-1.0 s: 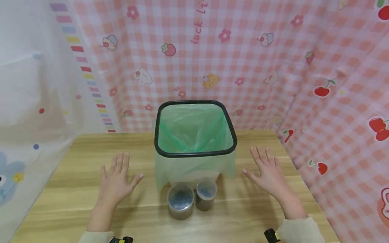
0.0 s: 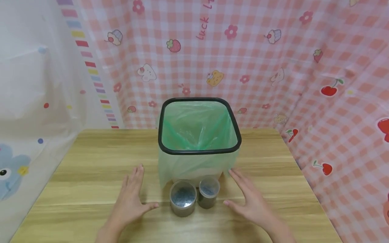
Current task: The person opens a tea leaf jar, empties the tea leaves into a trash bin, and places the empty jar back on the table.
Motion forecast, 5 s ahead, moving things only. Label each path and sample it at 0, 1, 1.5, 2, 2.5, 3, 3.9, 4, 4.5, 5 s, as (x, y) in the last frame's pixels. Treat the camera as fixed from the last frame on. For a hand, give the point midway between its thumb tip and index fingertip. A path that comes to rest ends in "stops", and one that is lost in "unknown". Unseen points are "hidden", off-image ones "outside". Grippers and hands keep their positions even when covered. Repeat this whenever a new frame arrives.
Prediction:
wide clear plastic tea jar: (183, 200) (183, 200) (179, 200) (177, 200) (177, 202) (183, 198) (187, 207) (187, 208) (183, 190) (183, 198)
round clear jar lid: (183, 194) (183, 194) (180, 194) (180, 195) (184, 196) (194, 191) (198, 200) (198, 200) (192, 184) (196, 194)
left hand: (152, 183) (174, 194) (177, 193) (178, 195) (178, 199) (184, 194) (189, 196) (189, 197) (183, 188) (186, 196)
right hand: (223, 183) (178, 194) (177, 192) (176, 192) (177, 189) (187, 185) (192, 193) (190, 194) (195, 178) (192, 189)

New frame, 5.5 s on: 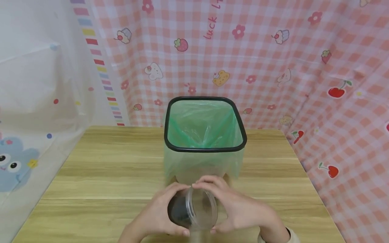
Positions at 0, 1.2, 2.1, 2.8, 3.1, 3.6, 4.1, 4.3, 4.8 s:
wide clear plastic tea jar: (188, 208) (186, 202) (188, 196) (190, 204) (189, 198) (187, 198) (187, 202) (186, 198) (187, 195)
round clear jar lid: (202, 207) (199, 200) (202, 192) (204, 202) (203, 194) (202, 195) (203, 200) (201, 196) (201, 191)
left hand: (191, 203) (188, 199) (189, 194) (192, 201) (189, 196) (189, 196) (190, 199) (188, 196) (187, 193)
right hand: (201, 203) (197, 196) (198, 187) (205, 191) (205, 179) (200, 187) (201, 193) (204, 186) (199, 184)

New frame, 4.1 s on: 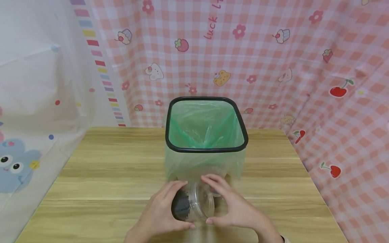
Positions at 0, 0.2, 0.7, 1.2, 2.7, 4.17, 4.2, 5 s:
wide clear plastic tea jar: (189, 202) (187, 199) (188, 196) (186, 202) (163, 199) stops
round clear jar lid: (204, 200) (202, 196) (203, 191) (201, 199) (203, 219) (207, 228) stops
left hand: (191, 199) (190, 196) (189, 194) (187, 199) (164, 197) stops
right hand: (203, 193) (206, 187) (200, 185) (200, 194) (199, 213) (203, 224) stops

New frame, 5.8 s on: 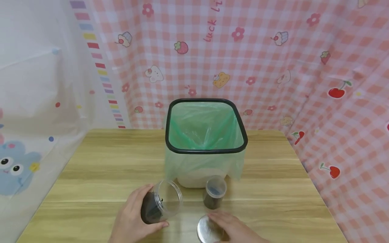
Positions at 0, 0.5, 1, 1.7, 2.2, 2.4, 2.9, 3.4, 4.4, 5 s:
wide clear plastic tea jar: (162, 202) (158, 202) (153, 203) (139, 191) (132, 178) (131, 169) (137, 145) (149, 130) (167, 114) (171, 113)
left hand: (162, 201) (158, 202) (154, 200) (139, 189) (131, 176) (132, 168) (137, 146) (149, 132) (168, 114) (171, 114)
right hand: (209, 223) (237, 188) (253, 138) (240, 133) (240, 134) stops

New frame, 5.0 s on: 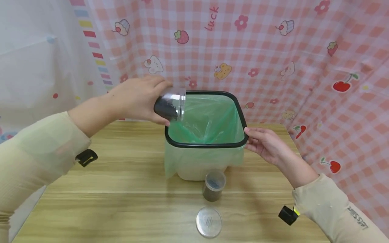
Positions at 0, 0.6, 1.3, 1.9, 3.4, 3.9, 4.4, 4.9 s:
wide clear plastic tea jar: (170, 105) (175, 105) (177, 106) (177, 107) (181, 103) (182, 102) (183, 103) (182, 105)
left hand: (171, 106) (175, 106) (176, 108) (176, 108) (180, 103) (180, 101) (182, 103) (182, 105)

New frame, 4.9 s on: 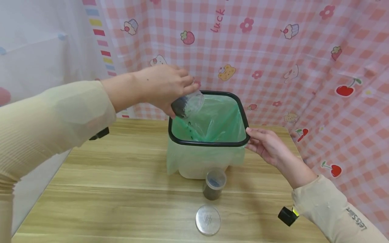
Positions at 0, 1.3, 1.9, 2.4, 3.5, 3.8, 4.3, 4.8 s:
wide clear plastic tea jar: (187, 103) (186, 104) (190, 106) (191, 111) (184, 117) (183, 113) (175, 105) (166, 103)
left hand: (186, 104) (185, 104) (189, 105) (196, 100) (184, 116) (181, 113) (174, 105) (164, 105)

